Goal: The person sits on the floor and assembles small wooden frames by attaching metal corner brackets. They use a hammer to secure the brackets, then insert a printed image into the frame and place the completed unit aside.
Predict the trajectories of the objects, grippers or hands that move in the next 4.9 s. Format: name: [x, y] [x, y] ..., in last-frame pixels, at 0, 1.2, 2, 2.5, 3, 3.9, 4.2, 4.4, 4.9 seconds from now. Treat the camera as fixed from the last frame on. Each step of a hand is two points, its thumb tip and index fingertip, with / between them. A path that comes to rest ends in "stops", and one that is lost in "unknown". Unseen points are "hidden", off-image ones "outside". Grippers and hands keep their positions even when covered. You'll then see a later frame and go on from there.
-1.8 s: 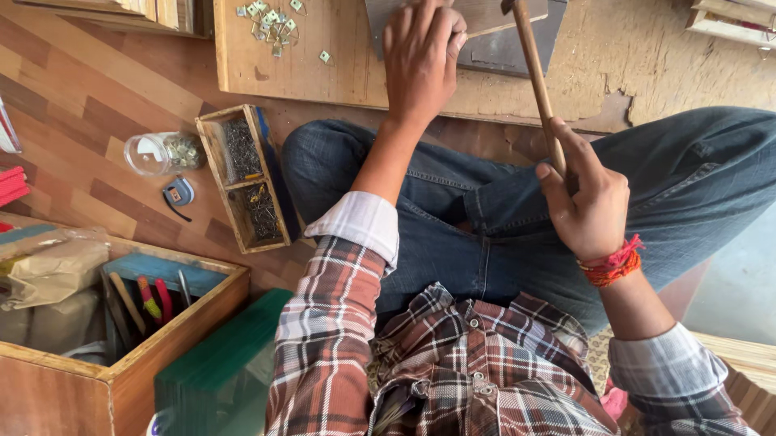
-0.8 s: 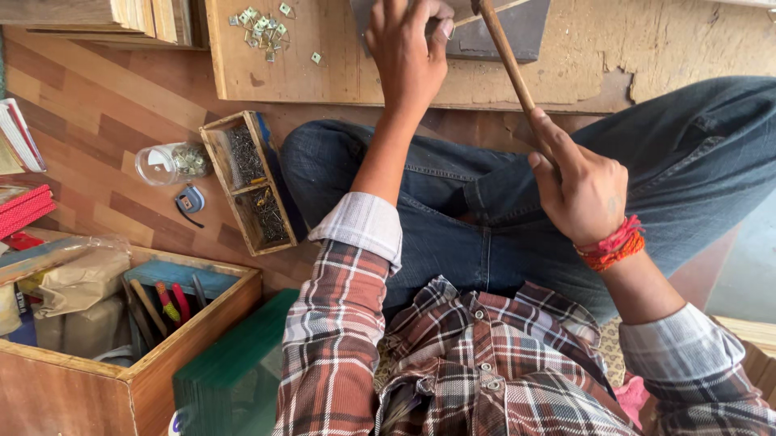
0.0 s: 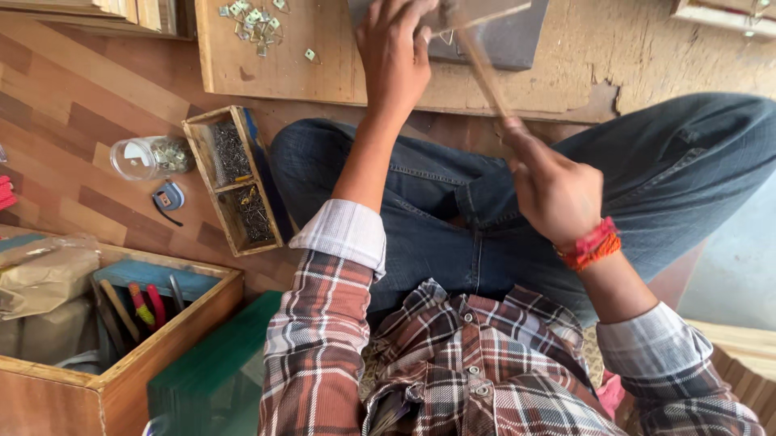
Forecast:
wooden-handled hammer: [495, 97] [461, 195] stops
wooden frame with deity picture: [467, 10] [323, 181] outside outside stops
wooden frame with deity picture: hidden outside outside outside [18, 25] [85, 25] [275, 83] [291, 86] [148, 224]
left hand: [428, 27]/[431, 2] [428, 58]/outside [515, 171]/[500, 87] [94, 6]/[57, 12] unknown
right hand: [524, 159]/[524, 124] [462, 123]/[499, 51] outside outside outside outside outside outside outside

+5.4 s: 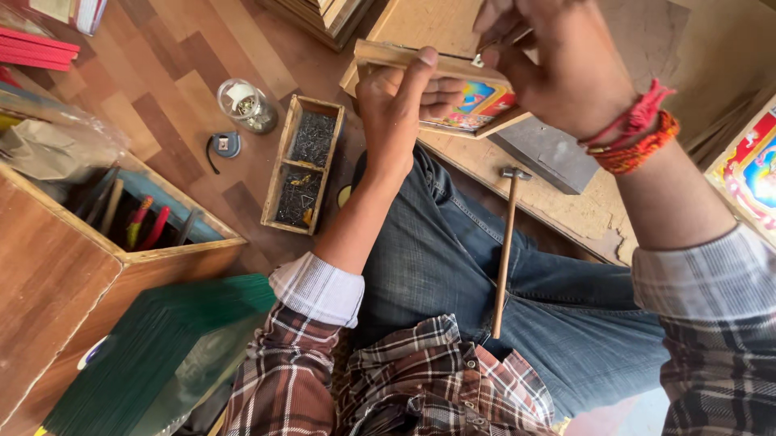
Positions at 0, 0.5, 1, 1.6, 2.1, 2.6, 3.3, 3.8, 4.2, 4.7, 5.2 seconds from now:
wooden-handled hammer: [506, 252] [506, 252] [506, 252] [506, 252] [506, 252] [506, 252] [582, 209] [571, 195] [585, 206] [539, 202] [542, 222]
wooden frame with deity picture: [451, 94] [429, 85] [452, 87] [576, 37] [555, 102] [554, 121] [557, 137] [566, 136] [563, 137] [559, 137] [558, 133]
small metal hanger bracket: [478, 58] [479, 44] [480, 31] [513, 108] [530, 147] stops
left hand: [426, 53]/[443, 72] [431, 40]/[448, 60] [428, 37]/[441, 50] [321, 155]/[319, 137] [319, 141]/[317, 138] [322, 123]/[318, 123] [541, 139]/[538, 134] [537, 137]/[534, 130] unknown
right hand: [496, 50]/[493, 34] [477, 45]/[473, 28] [510, 66]/[524, 12] [661, 66]/[671, 48] [557, 154]/[558, 141] [496, 267]/[524, 223] [587, 261]/[598, 238] [585, 255]/[596, 227] [580, 254]/[593, 234] [559, 262]/[570, 234] [545, 279]/[554, 248]

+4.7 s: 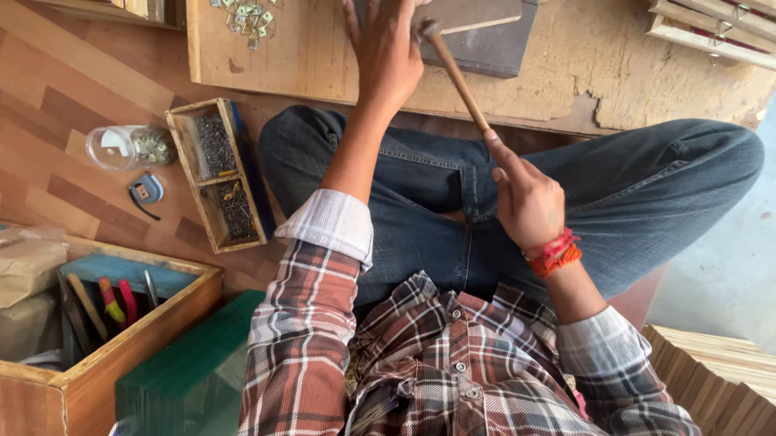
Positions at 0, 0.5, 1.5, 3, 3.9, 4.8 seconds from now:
wooden-handled hammer: [470, 107] [483, 129] [446, 172] stops
wooden frame with deity picture: [461, 12] [454, 8] outside hidden outside outside
wooden frame with deity picture: outside outside outside outside [133, 161] [177, 115]
left hand: [415, 28]/outside [408, 30]/outside [282, 39]/outside outside [335, 108]/[310, 54] [176, 41]/[153, 6]
right hand: [510, 173]/[511, 137] [500, 201]/[500, 159] outside outside outside outside

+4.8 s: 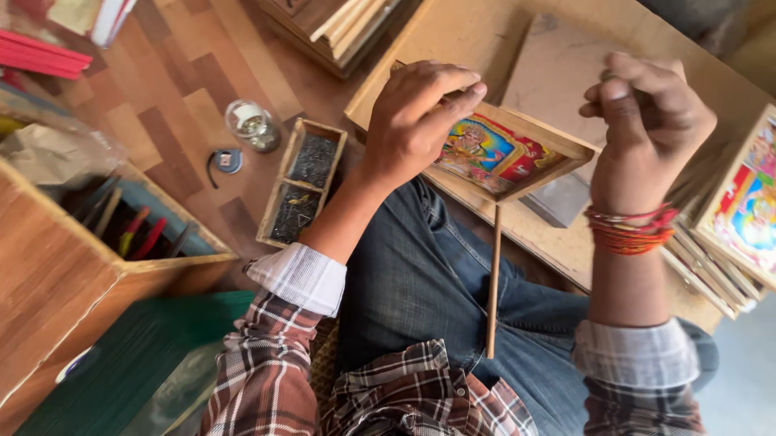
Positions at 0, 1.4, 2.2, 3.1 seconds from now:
wooden frame with deity picture: [491, 143] [458, 141] [476, 132] [659, 135]
left hand: [461, 106]/[478, 88] [488, 99]/[491, 81] [468, 91]/[477, 57] [322, 167]/[318, 164]
right hand: [602, 81]/[605, 69] [505, 107]/[484, 46] [541, 105]/[560, 44] [620, 138]/[627, 128]

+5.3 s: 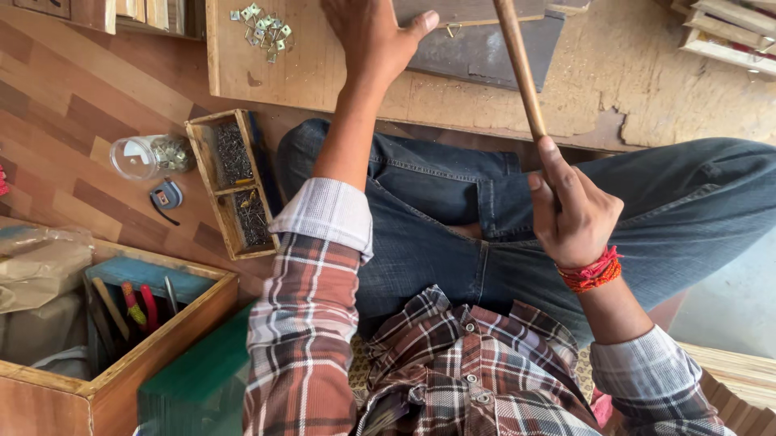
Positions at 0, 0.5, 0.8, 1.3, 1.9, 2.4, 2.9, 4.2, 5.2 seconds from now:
wooden-handled hammer: [529, 94] [499, 94] [506, 94] [553, 100] [468, 196] stops
wooden frame with deity picture: hidden [465, 11] [467, 12] [473, 12] outside [640, 4] outside stops
wooden frame with deity picture: [61, 10] [61, 10] [61, 10] [61, 10] [61, 10] [61, 10] [61, 10] outside outside
small metal hanger bracket: [449, 29] [449, 29] [449, 29] [449, 29] [517, 56] hidden hidden hidden hidden
right hand: [537, 170]/[547, 136] [529, 170]/[531, 143] [529, 171]/[533, 137] [519, 183]/[532, 151] [501, 159]/[552, 112] [609, 100]/[627, 78] [643, 102]/[645, 83] [279, 19]/outside outside

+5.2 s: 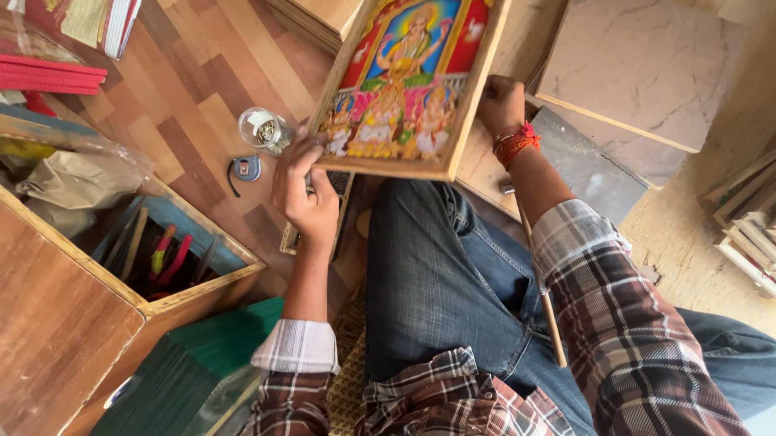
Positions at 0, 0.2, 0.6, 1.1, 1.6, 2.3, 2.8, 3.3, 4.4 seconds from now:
wooden frame with deity picture: [406, 79] [416, 97] [483, 96] [492, 124] [477, 121] [468, 119] [481, 117] [478, 126] [475, 107]
left hand: [313, 157]/[318, 148] [314, 169]/[323, 163] [373, 159]/[382, 156] [474, 64]/[488, 30] [463, 56]/[484, 34] [462, 56]/[485, 30] [471, 51]/[485, 33] [460, 63]/[457, 53] [338, 164]/[338, 159]
right hand: [474, 90]/[473, 88] [509, 62]/[504, 58] outside [582, 63]/[592, 66] [524, 35]/[526, 35] [542, 38]/[540, 27] [529, 48]/[523, 36] [552, 71]/[561, 44] [569, 51]/[561, 20]

